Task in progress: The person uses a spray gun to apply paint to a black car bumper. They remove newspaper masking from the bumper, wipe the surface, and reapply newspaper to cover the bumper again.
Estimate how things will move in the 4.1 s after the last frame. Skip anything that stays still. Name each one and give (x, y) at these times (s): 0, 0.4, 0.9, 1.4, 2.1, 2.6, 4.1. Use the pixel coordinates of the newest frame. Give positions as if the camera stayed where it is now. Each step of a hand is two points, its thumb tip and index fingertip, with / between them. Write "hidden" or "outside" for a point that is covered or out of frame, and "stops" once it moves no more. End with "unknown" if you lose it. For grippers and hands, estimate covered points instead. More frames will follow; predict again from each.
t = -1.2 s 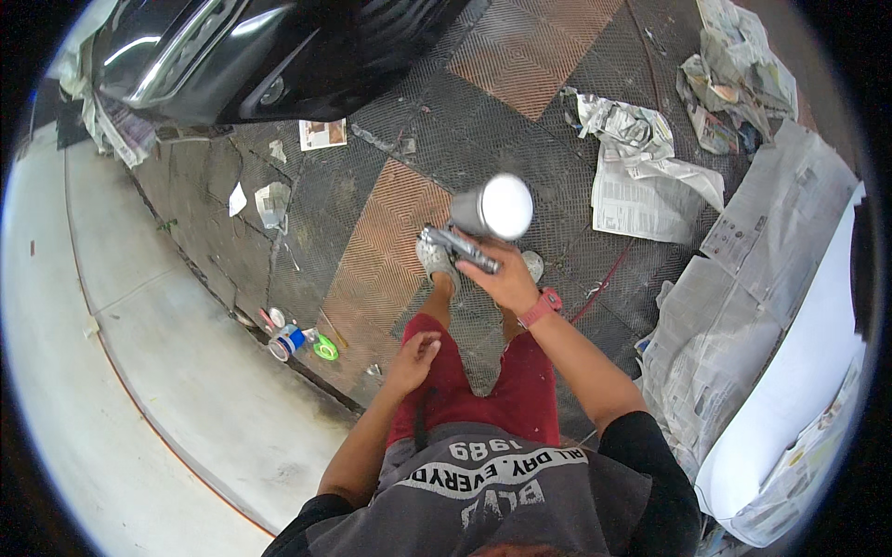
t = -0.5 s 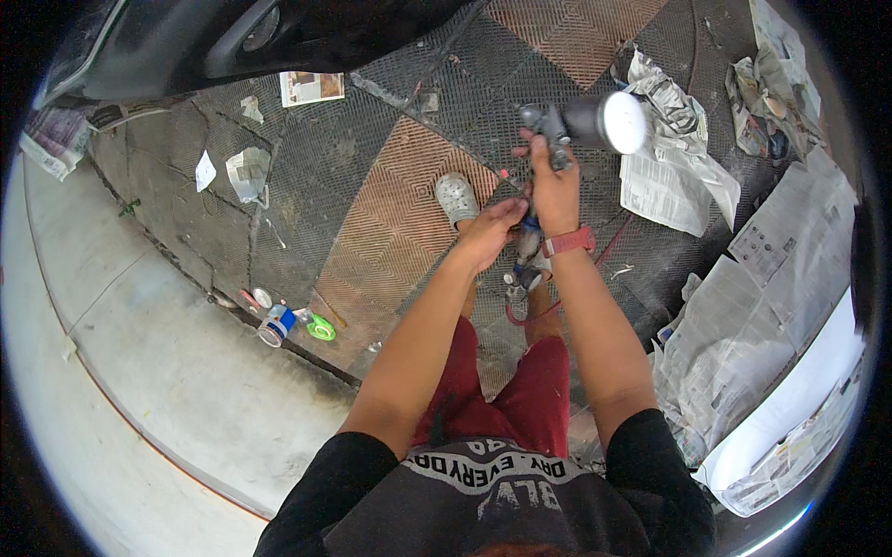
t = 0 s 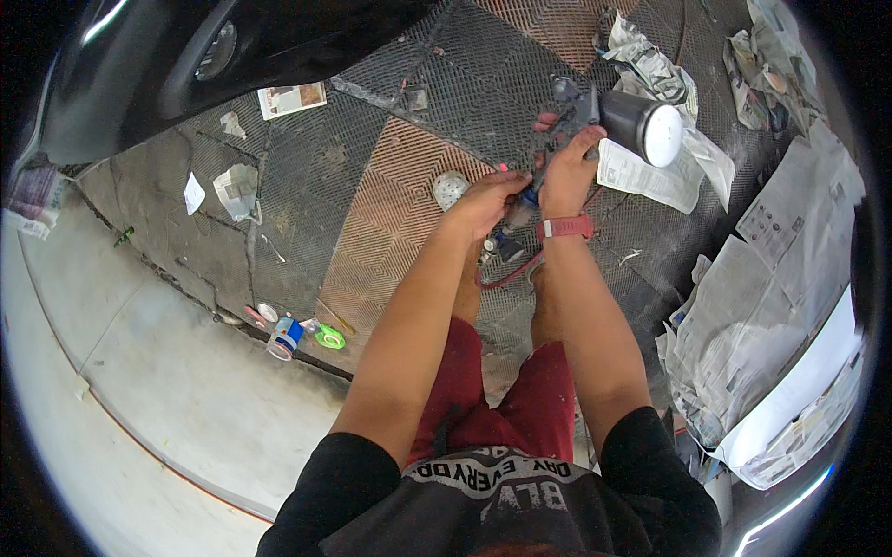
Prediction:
paint spray gun with metal cup: (588, 120) (568, 115) (459, 77) (537, 51) (567, 50) (658, 101) hidden
red air hose: (509, 276) (500, 266) (558, 192) (510, 233) (545, 256) (542, 329) outside
left hand: (523, 175)/(533, 178) (506, 174)/(517, 178) (445, 174)/(457, 163) (458, 158)/(470, 152) (416, 304)/(419, 303) (439, 298)/(442, 291) (384, 327)/(386, 313)
right hand: (593, 117)/(553, 121) (570, 115)/(535, 118) (462, 88)/(428, 104) (550, 47)/(501, 60) (576, 50)/(536, 67) (661, 130)/(598, 119) unknown

